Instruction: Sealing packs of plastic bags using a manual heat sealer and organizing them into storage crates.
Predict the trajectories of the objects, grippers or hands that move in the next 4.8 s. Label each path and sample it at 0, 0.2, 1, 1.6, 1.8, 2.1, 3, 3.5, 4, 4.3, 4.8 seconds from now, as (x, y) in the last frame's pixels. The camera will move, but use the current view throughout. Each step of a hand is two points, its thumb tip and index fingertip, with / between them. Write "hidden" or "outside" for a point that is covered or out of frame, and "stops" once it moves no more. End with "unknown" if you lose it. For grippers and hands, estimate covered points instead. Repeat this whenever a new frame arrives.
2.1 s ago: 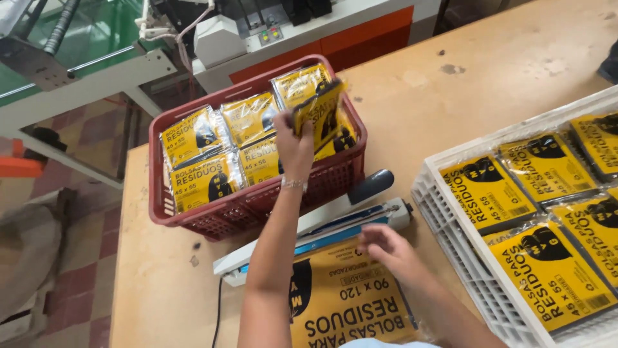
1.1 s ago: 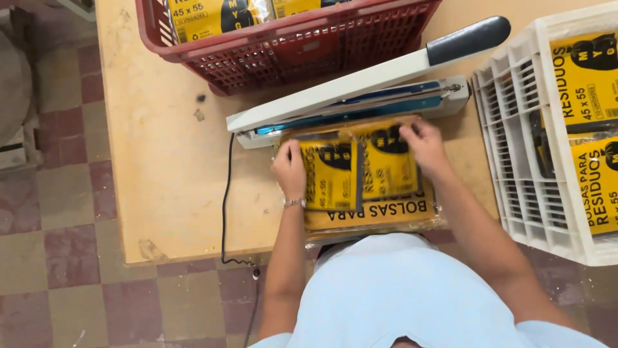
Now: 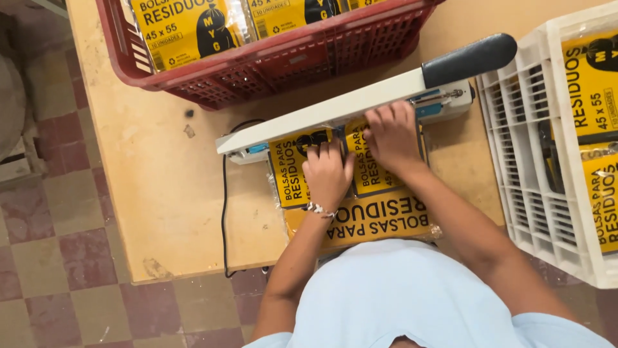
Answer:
yellow pack of garbage bags: (384, 157) (385, 157) (411, 191) (397, 184) (388, 170) (386, 155) stops
white manual heat sealer: (355, 106) (355, 106) (355, 106) (355, 106) (355, 106) (355, 106) (355, 106) (346, 109) (342, 116) stops
left hand: (356, 155)/(337, 138) (362, 159)/(346, 139) (371, 153)/(369, 147) (362, 150)/(366, 149) (342, 147)/(340, 142) (348, 155)/(323, 135) (359, 156)/(351, 127) (382, 162)/(369, 132) (371, 156)/(351, 135) (371, 158)/(348, 140) (373, 155)/(358, 137)
right hand: (365, 133)/(367, 116) (368, 139)/(370, 119) (369, 219)/(365, 205) (421, 141)/(427, 132) (418, 120)/(418, 119) (415, 101)/(416, 102) (365, 161)/(372, 130) (385, 76)/(410, 66) (385, 87)/(405, 67) (386, 86)/(402, 64) (385, 93)/(412, 87)

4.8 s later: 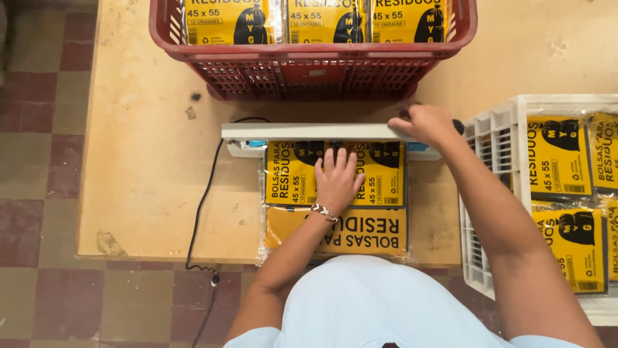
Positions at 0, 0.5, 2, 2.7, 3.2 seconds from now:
yellow pack of garbage bags: (299, 173) (299, 170) (300, 170) (304, 170) (333, 168)
white manual heat sealer: (343, 132) (344, 134) (349, 129) (355, 126) (355, 126)
left hand: (362, 173)/(352, 154) (306, 176)/(289, 165) (287, 159)/(280, 165) (291, 168)/(277, 157) (317, 173)/(306, 185)
right hand: (386, 120)/(408, 122) (385, 124)/(402, 117) (386, 120)/(403, 120) (391, 152)/(412, 151) (387, 176)/(389, 171)

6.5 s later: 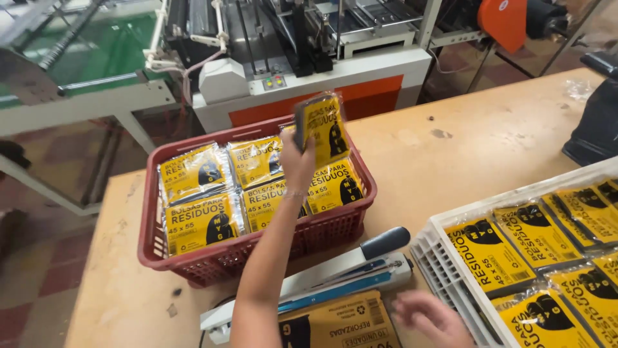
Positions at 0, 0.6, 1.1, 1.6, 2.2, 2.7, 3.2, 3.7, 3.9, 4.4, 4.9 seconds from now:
yellow pack of garbage bags: (322, 129) outside outside outside outside (283, 339) outside outside outside (286, 340) (286, 336)
yellow pack of garbage bags: (326, 126) outside outside (347, 338) (349, 327) (347, 318) (355, 314) stops
left hand: (312, 137)/(305, 140) outside outside (298, 336)/(283, 326) outside/(336, 339) (322, 347)/(307, 316) outside/(310, 337) (259, 335)/(258, 333) (248, 335)/(252, 339) (250, 315)/(250, 322) (258, 326)/(248, 324)
right hand: (412, 319)/(396, 301) (369, 341)/(367, 325) (357, 324)/(350, 326) (345, 299)/(349, 303) (342, 323)/(340, 318) (330, 330)/(325, 297) (335, 330)/(333, 304) (308, 316)/(312, 300) (304, 311)/(307, 308) (303, 299)/(306, 299) (319, 301)/(319, 301)

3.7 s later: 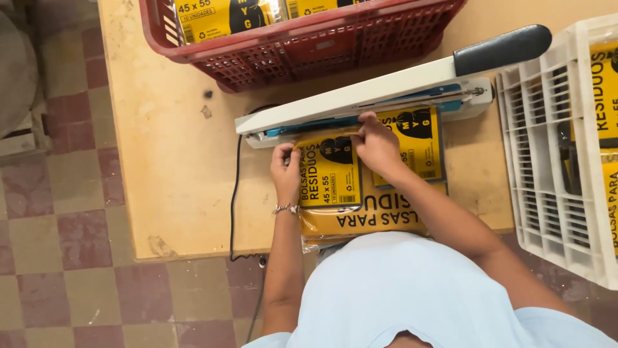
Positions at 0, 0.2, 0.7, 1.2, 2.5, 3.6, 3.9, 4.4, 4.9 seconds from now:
yellow pack of garbage bags: (327, 171) (325, 172) (324, 158) (324, 155) (320, 157) stops
white manual heat sealer: (381, 92) (381, 92) (381, 92) (381, 92) (381, 92) (358, 111) (356, 109) (350, 110) (351, 111)
left hand: (298, 150)/(296, 147) (286, 148)/(291, 152) (288, 129)/(288, 137) (297, 141)/(286, 137) (391, 174)/(388, 144) (409, 187)/(400, 148) (336, 163)/(328, 159) (296, 154)/(277, 156) (302, 153)/(292, 158)
right hand: (352, 140)/(359, 124) (348, 134)/(351, 132) (348, 122)/(352, 122) (368, 127)/(369, 126) (457, 106)/(463, 97) (412, 81)/(436, 83) (415, 85)/(452, 93) (406, 90)/(449, 97) (408, 91)/(448, 96)

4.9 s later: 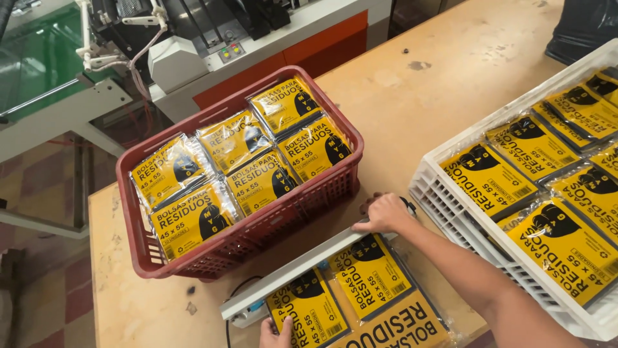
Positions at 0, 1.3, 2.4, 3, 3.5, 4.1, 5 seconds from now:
yellow pack of garbage bags: (307, 311) (308, 307) (475, 330) outside (577, 112) (577, 111) hidden
yellow pack of garbage bags: (370, 276) (370, 276) (506, 319) outside (596, 112) hidden hidden
white manual heat sealer: (317, 259) (319, 246) (295, 240) (295, 240) hidden hidden hidden
left hand: (289, 314)/(282, 323) (292, 319)/(274, 314) (457, 337)/(446, 304) outside (578, 110)/(565, 85) outside/(598, 97) outside
right hand: (351, 228)/(382, 221) (348, 209)/(351, 195) (581, 319)/(578, 320) outside outside outside outside

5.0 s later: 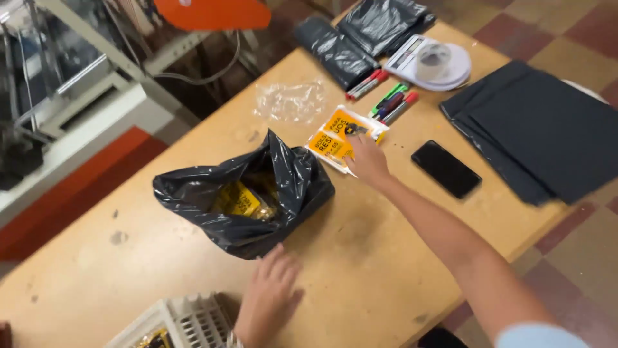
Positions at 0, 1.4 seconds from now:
clear plastic wrapper: (292, 101) (361, 211)
left hand: (301, 292)/(299, 264) (354, 210)/(351, 208)
right hand: (346, 157)/(347, 136) (401, 188)/(396, 174)

